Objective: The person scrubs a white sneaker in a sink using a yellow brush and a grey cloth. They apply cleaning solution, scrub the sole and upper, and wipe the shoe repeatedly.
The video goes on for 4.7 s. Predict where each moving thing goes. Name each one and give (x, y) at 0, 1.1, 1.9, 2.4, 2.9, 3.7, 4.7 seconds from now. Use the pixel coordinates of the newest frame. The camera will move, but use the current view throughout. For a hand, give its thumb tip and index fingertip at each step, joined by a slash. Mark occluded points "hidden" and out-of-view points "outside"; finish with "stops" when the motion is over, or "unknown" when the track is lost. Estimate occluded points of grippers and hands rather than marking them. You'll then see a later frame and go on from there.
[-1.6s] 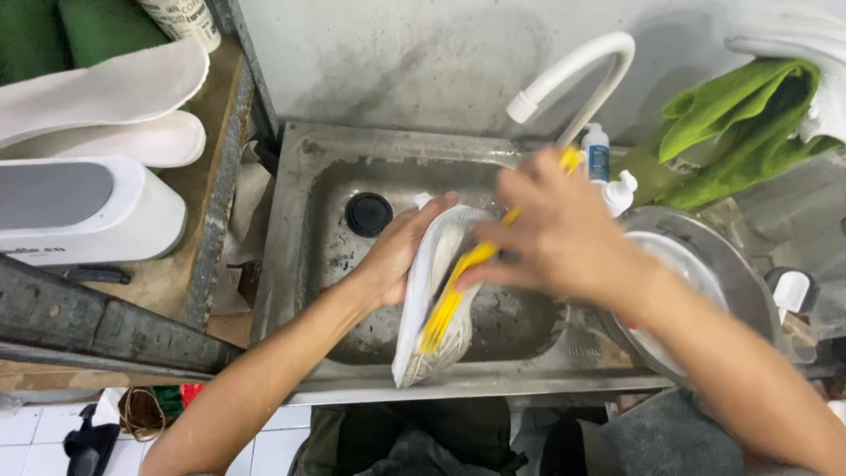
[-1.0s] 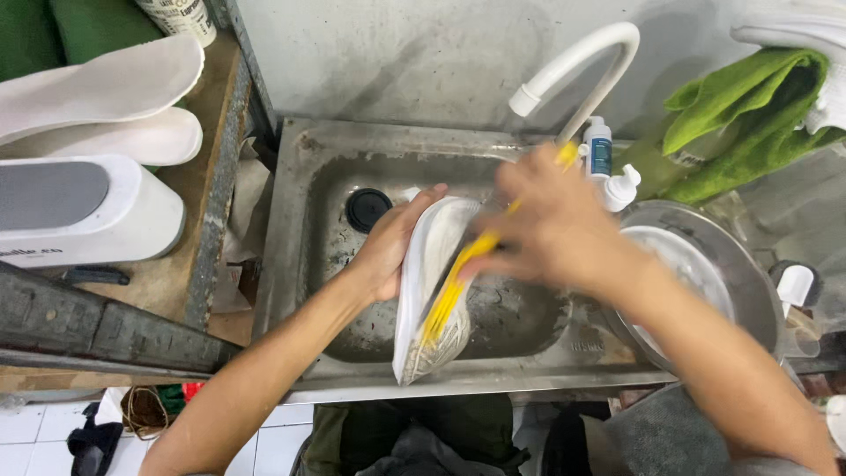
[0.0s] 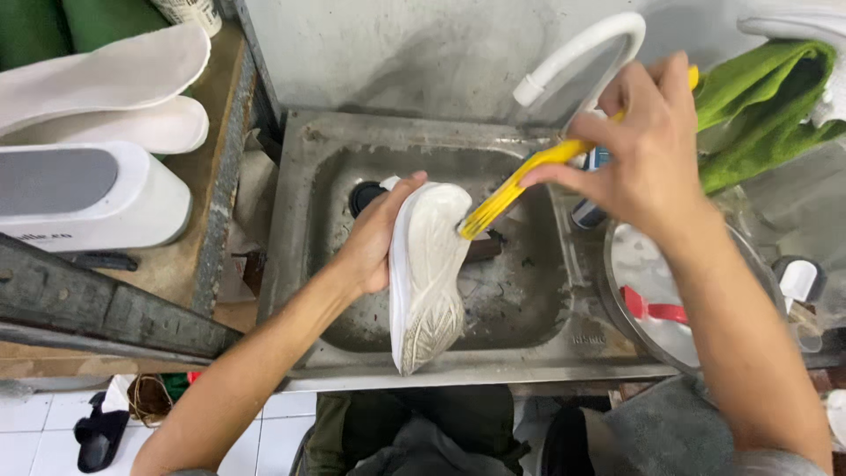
yellow long-handled brush: (562, 153) (490, 210) (486, 242) (560, 143) (518, 162) (464, 274) (505, 220)
left hand: (426, 183)/(444, 208) (441, 187)/(453, 218) (418, 183)/(432, 204) (429, 186)/(443, 216) (429, 191)/(449, 220) (409, 193)/(416, 219) (411, 196)/(417, 223)
right hand: (525, 191)/(579, 145) (461, 248)/(471, 208) (459, 282)/(499, 234) (513, 184)/(583, 142) (483, 201)/(506, 155) (437, 310)/(470, 271) (474, 251)/(516, 219)

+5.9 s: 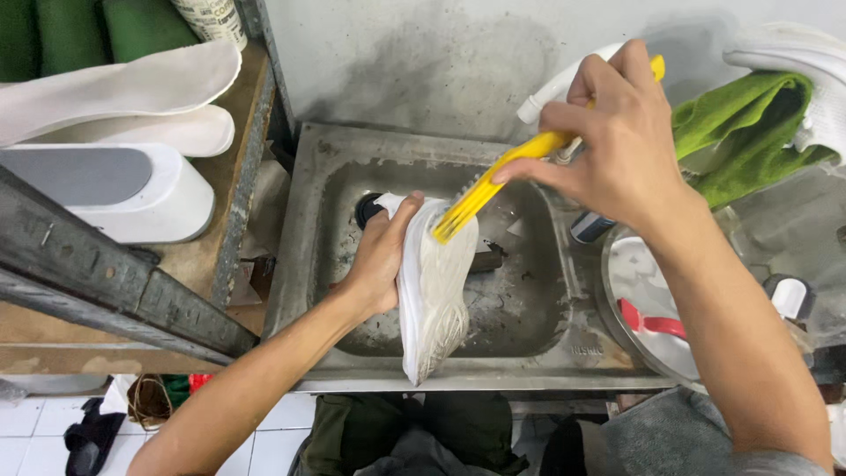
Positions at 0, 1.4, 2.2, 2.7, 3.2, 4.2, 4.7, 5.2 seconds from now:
yellow long-handled brush: (542, 144) (501, 245) (470, 274) (512, 183) (522, 163) (527, 224) (493, 262) (516, 225)
left hand: (424, 201)/(426, 241) (412, 200)/(415, 225) (430, 205)/(432, 230) (418, 196)/(440, 226) (413, 200)/(416, 242) (414, 197)/(420, 223) (428, 206)/(430, 231) (424, 196)/(436, 221)
right hand: (498, 189)/(554, 144) (476, 268)/(509, 241) (451, 307)/(481, 270) (479, 225)/(524, 179) (488, 203)/(518, 150) (503, 251)/(545, 226) (471, 297)/(507, 261) (482, 258)/(534, 226)

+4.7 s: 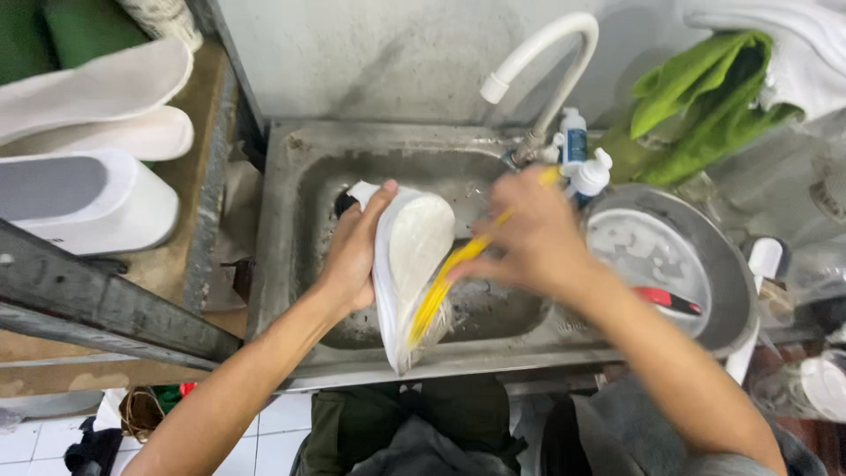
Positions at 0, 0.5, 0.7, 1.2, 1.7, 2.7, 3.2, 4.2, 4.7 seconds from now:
white sneaker: (411, 274) (409, 273) (415, 274) (508, 266) (734, 364) (574, 225) (412, 219) (386, 181) (347, 194)
yellow long-handled brush: (476, 247) (495, 209) (548, 173) (681, 282) (648, 286) stops
grey cloth: (632, 414) (632, 414) (632, 414) (632, 414) outside (728, 306) (458, 197) (400, 259) (483, 301)
left hand: (398, 193)/(403, 219) (393, 183)/(408, 208) (402, 198)/(413, 220) (518, 192)/(512, 221) (771, 300)/(750, 318) (616, 214)/(606, 235) (432, 201)/(439, 227) (359, 119)/(376, 142) (272, 95)/(303, 109)
right hand: (447, 281)/(481, 243) (455, 241)/(505, 206) (519, 199)/(564, 165) (692, 286)/(720, 283) outside (622, 296)/(644, 288) (534, 142)/(522, 125) (417, 258)/(434, 232) (474, 284)/(475, 269)

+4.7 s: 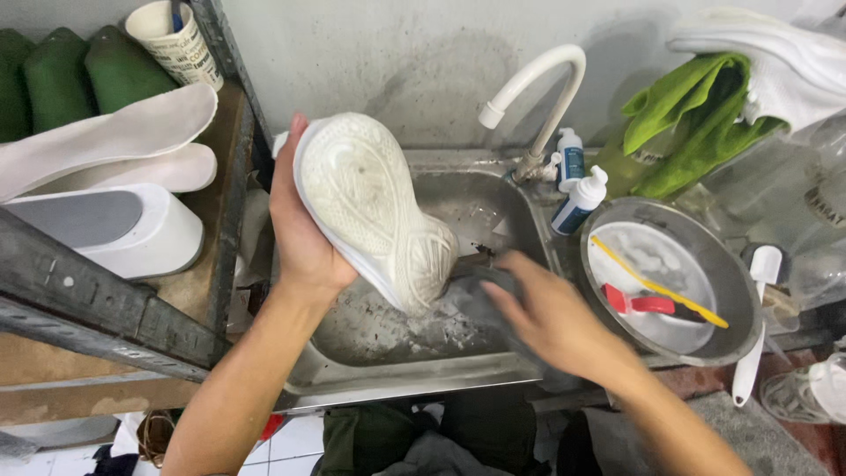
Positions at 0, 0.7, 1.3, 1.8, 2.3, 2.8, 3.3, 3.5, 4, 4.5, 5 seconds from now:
white sneaker: (373, 212) (477, 251) (465, 201) (433, 203) (407, 205) (406, 213) (409, 218) (416, 224) (418, 227) (412, 217) (376, 198)
yellow long-handled brush: (656, 287) (656, 287) (656, 287) (656, 287) (656, 287) (656, 287) (656, 287) (656, 287) (646, 288) (665, 271) (544, 226)
grey cloth: (500, 307) (663, 413) stops
blue and white foam pump bottle: (579, 202) (579, 202) (579, 202) (580, 202) (540, 206) (475, 235) (555, 185) (576, 197) (583, 191) stops
left hand: (307, 129)/(334, 139) (435, 171)/(476, 187) (448, 240)/(433, 196) (378, 195)/(434, 190) (365, 195)/(417, 192) (369, 205)/(426, 202) (376, 209)/(426, 206) (380, 213)/(427, 212) (392, 218)/(430, 219) (379, 210)/(431, 208) (334, 193)/(391, 176)
right hand: (488, 294)/(488, 280) (510, 398)/(565, 281) (462, 329)/(501, 234) (564, 218)/(603, 193) (519, 245)/(534, 161) (477, 262)/(448, 202) (530, 205)/(556, 167) (559, 202)/(580, 182) (699, 310)/(692, 301) (686, 297)/(687, 260) (575, 243)/(559, 223)

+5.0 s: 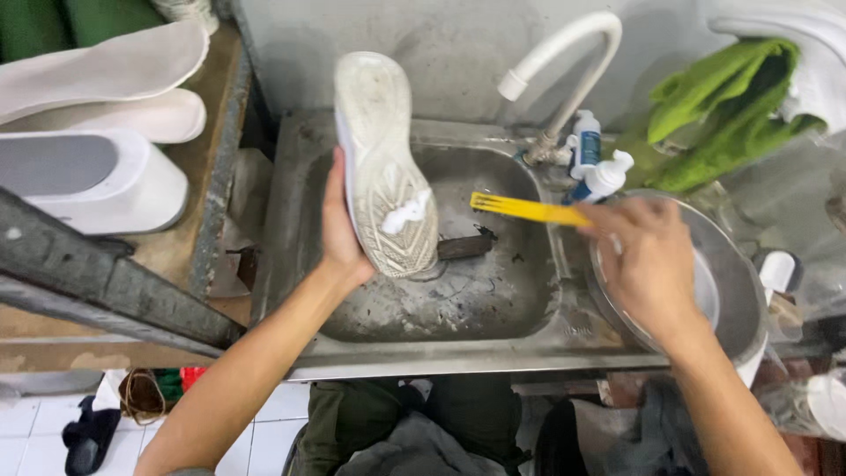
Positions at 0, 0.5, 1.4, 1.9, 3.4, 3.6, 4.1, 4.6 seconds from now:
white sneaker: (383, 168) (412, 191) (427, 214) (425, 205) (437, 217) (437, 212) (432, 216) (441, 218)
yellow long-handled brush: (555, 213) (463, 180) (451, 139) (443, 223) (481, 154) (467, 195) (473, 155) (486, 228)
left hand: (338, 158)/(401, 145) (375, 168)/(433, 180) (409, 187)/(437, 201) (410, 183)/(431, 194) (420, 194)/(443, 203) (424, 187)/(450, 197) (407, 196)/(436, 201) (418, 193)/(435, 194)
right hand: (592, 234)/(577, 211) (483, 219)/(501, 199) (478, 183)/(510, 161) (443, 256)/(467, 232) (490, 186)/(516, 171) (465, 224)/(490, 211) (488, 178)/(528, 167) (475, 244)/(501, 227)

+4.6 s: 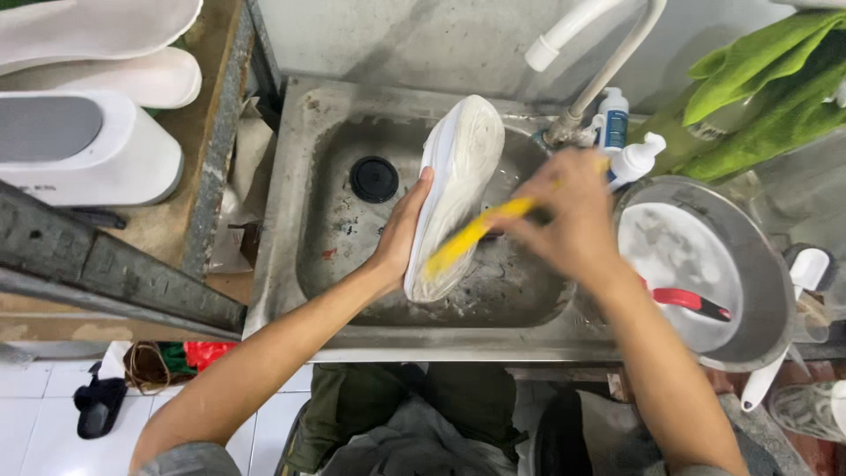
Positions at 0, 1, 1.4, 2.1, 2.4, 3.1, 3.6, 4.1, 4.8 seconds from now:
white sneaker: (452, 198) (472, 211) (465, 218) (471, 229) (469, 225) (468, 216) (466, 214) (464, 211) (457, 218)
yellow long-handled brush: (509, 212) (488, 261) (535, 220) (551, 217) (530, 224) (485, 268) (565, 205) (501, 259) (514, 255)
left hand: (429, 170)/(446, 172) (453, 192)/(467, 197) (446, 195)/(475, 204) (452, 207)/(482, 211) (449, 202)/(475, 207) (453, 195)/(471, 203) (448, 192)/(480, 195) (443, 193)/(467, 195) (437, 195)/(474, 208)
right hand: (488, 227)/(517, 210) (468, 281)/(502, 265) (515, 234)/(544, 221) (511, 240)/(540, 222) (506, 236)/(539, 227) (464, 283)/(498, 272) (544, 218)/(580, 211) (481, 274)/(511, 259) (490, 284)/(514, 254)

